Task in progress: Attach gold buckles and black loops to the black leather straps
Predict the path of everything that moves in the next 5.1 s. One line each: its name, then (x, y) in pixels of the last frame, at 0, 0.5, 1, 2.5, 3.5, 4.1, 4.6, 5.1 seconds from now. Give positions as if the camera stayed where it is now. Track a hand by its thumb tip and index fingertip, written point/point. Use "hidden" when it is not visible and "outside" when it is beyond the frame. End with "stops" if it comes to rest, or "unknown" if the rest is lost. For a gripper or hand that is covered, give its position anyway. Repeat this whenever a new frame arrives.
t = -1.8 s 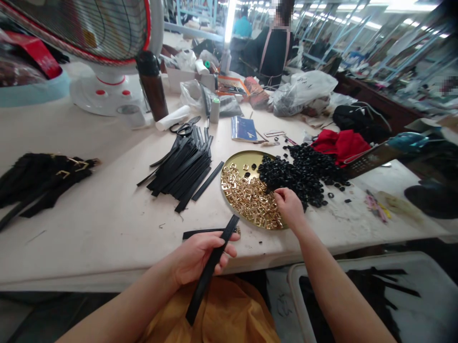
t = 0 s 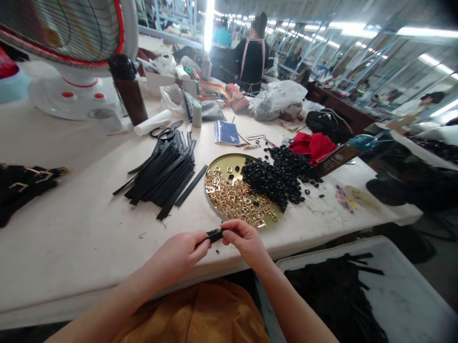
black leather strap: (204, 241) (204, 238) (201, 235) (204, 248) (195, 252) (193, 266) (202, 258) (201, 258)
gold buckle: hidden hidden hidden (235, 199) (219, 232) (225, 236) (223, 238) (223, 243)
left hand: (211, 242)/(209, 252) (211, 239)/(210, 251) (210, 235)/(203, 250) (217, 235)/(216, 242) (209, 233)/(213, 240) (210, 250)/(216, 254) (209, 257)/(213, 262) (208, 258)/(210, 271)
right hand: (223, 234)/(222, 229) (244, 208)/(242, 205) (260, 172)/(262, 173) (235, 204)/(231, 203) (222, 234)/(221, 222) (230, 234)/(229, 232) (228, 235)/(228, 234) (225, 240)/(225, 239)

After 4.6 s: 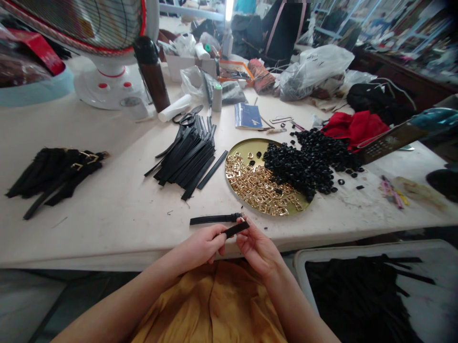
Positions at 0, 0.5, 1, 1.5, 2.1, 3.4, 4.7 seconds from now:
black leather strap: (222, 236) (221, 236) (225, 232) (227, 236) (228, 237) (230, 226) (224, 218)
gold buckle: (243, 220) (243, 225) (233, 229) (235, 234) (237, 235) (235, 225) hidden
left hand: (229, 236)/(233, 241) (228, 236)/(230, 248) (237, 232)/(233, 239) (236, 230)/(232, 243) (236, 231)/(233, 244) (242, 228)/(240, 224) (236, 215)/(235, 224)
right hand: (247, 218)/(247, 217) (245, 222)/(245, 221) (238, 227)/(234, 228) (239, 228)/(239, 233) (241, 229)/(243, 234) (255, 221)/(247, 224) (247, 214)/(245, 203)

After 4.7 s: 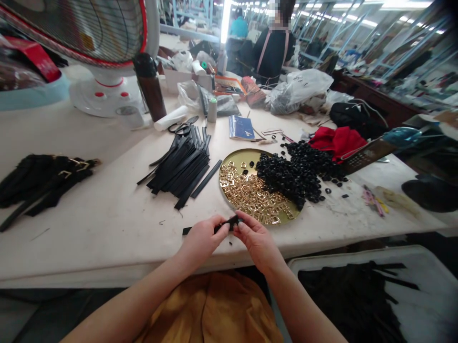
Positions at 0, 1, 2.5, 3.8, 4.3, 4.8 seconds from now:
black leather strap: (218, 228) (220, 231) (222, 241) (224, 251) (217, 231) (204, 230)
gold buckle: hidden hidden (233, 241) (247, 248) (236, 230) (233, 222)
small black loop: hidden hidden hidden (231, 250) (227, 228) hidden
small black loop: (235, 220) (238, 225) (239, 241) (241, 247) (232, 227) hidden
left hand: (230, 225)/(229, 233) (230, 231)/(229, 239) (232, 241)/(229, 232) (230, 258)/(234, 260) (229, 232)/(229, 216) (205, 184)/(202, 182)
right hand: (241, 224)/(239, 212) (243, 224)/(242, 224) (247, 233)/(238, 236) (237, 249)/(235, 248) (233, 229)/(226, 218) (230, 218)/(228, 209)

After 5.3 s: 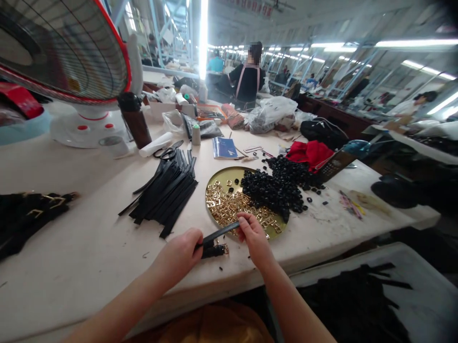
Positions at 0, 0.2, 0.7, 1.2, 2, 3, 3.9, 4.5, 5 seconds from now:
black leather strap: (204, 240) (198, 258) (191, 246) (195, 248) (212, 249) (203, 282) (195, 260) (197, 267) (208, 264)
small black loop: hidden hidden hidden hidden (273, 194) (237, 240) (230, 245) (229, 255) hidden
left hand: (200, 243)/(202, 240) (216, 241)/(219, 234) (209, 234)/(212, 226) (211, 236)/(214, 231) (224, 241)/(222, 241) (225, 257)/(232, 248) (216, 255)/(220, 251) (216, 263)/(220, 267) (220, 259)/(222, 242)
right hand: (239, 220)/(236, 218) (230, 212)/(226, 210) (255, 176)/(256, 176) (260, 185)/(257, 185) (276, 196)/(271, 194) (237, 237)/(240, 245) (233, 249)/(231, 238) (230, 256)/(230, 251) (223, 250)/(223, 261)

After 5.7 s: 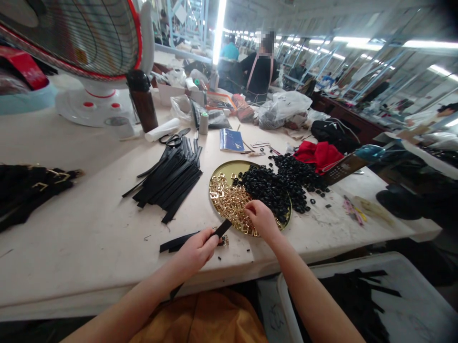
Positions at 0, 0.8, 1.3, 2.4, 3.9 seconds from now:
black leather strap: (202, 252) (202, 247) (208, 253) (212, 253) (212, 243)
gold buckle: (247, 210) (224, 235) (233, 233) (223, 251) (220, 242)
left hand: (220, 236)/(220, 245) (222, 236)/(220, 241) (219, 244)/(219, 254) (224, 248)/(220, 258) (230, 239)/(226, 247)
right hand: (245, 211)/(246, 212) (225, 245)/(223, 246) (237, 234)/(237, 228) (226, 243)/(225, 248) (263, 210)/(263, 211)

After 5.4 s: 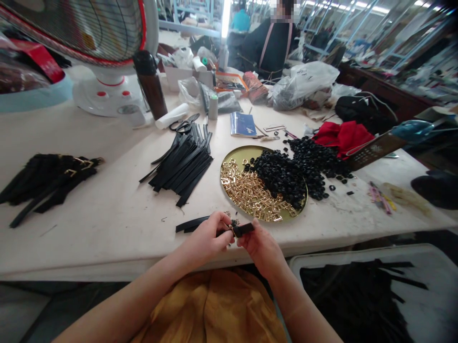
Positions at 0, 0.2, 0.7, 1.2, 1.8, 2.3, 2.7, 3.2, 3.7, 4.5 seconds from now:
black leather strap: (222, 232) (222, 234) (223, 240) (225, 243) (226, 241) (228, 247) (229, 250) (226, 247) (220, 233) (204, 230)
gold buckle: (232, 231) (233, 233) (244, 234) (248, 232) (254, 240) (250, 245) hidden hidden hidden (237, 228)
small black loop: hidden hidden hidden hidden (234, 241) (232, 247) (233, 250) (233, 247) hidden hidden
small black loop: (238, 231) (238, 238) (237, 238) (238, 239) (249, 238) (245, 243) hidden hidden hidden hidden
left hand: (234, 233)/(233, 228) (233, 235)/(231, 229) (234, 245)/(234, 241) (231, 249)/(234, 246) (233, 248)/(235, 242) (234, 252)/(231, 256) (234, 255)/(235, 259) (230, 252)/(229, 262) (226, 239)/(225, 244) (197, 196)/(197, 197)
right hand: (249, 223)/(240, 230) (239, 232)/(234, 235) (241, 231)/(246, 233) (241, 229)/(241, 229) (238, 238)/(240, 240) (236, 241)/(236, 244) (236, 247)/(233, 247) (237, 247)/(231, 241) (235, 232)/(231, 230) (243, 207)/(240, 203)

